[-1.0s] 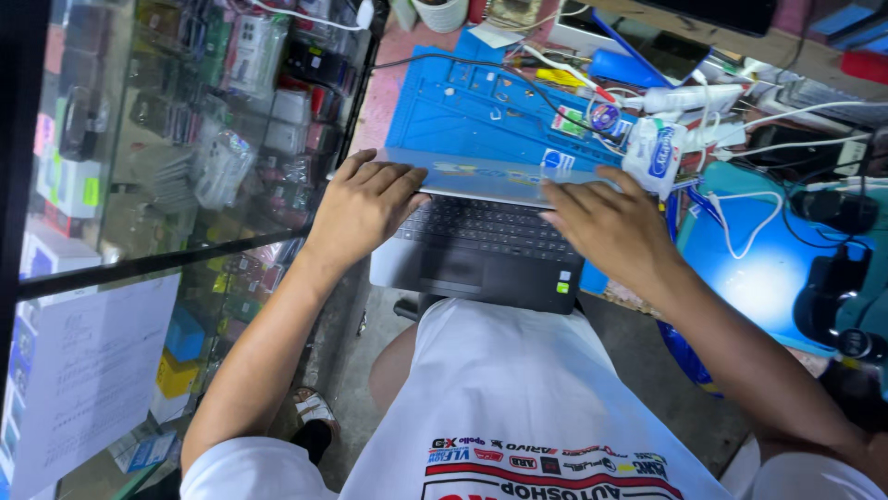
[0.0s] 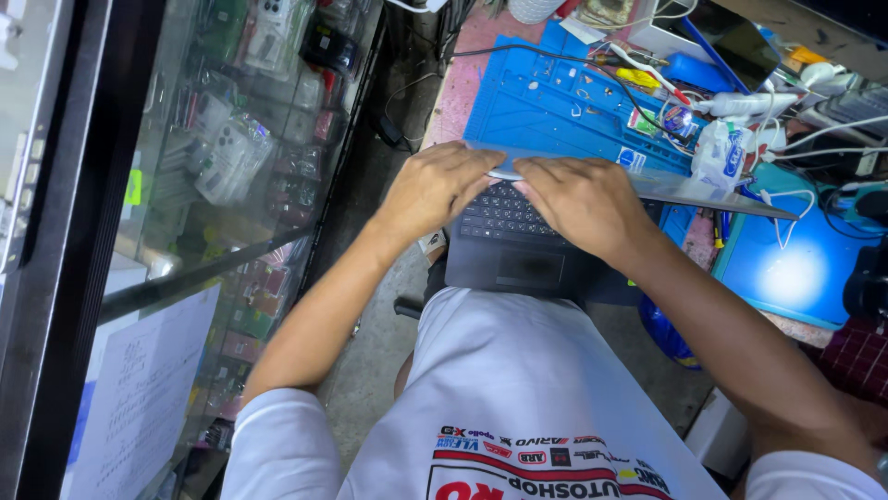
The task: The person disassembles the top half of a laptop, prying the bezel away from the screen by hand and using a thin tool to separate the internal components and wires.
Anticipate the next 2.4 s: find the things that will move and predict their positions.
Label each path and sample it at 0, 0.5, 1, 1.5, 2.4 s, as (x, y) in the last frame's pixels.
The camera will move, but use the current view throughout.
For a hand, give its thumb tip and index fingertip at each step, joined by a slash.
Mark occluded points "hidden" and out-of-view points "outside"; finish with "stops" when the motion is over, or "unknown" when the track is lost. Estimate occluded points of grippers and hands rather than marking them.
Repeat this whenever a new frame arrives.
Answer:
black and silver laptop: (541, 229) (552, 229) (565, 240) (621, 191) (678, 190)
left hand: (486, 186)/(489, 156) (464, 213)/(465, 221) (452, 225)/(447, 219) (501, 190)/(476, 171) (759, 167)/(789, 126)
right hand: (518, 192)/(520, 168) (534, 183)/(547, 162) (644, 216)/(652, 184) (726, 226)/(747, 197) (807, 244)/(831, 210)

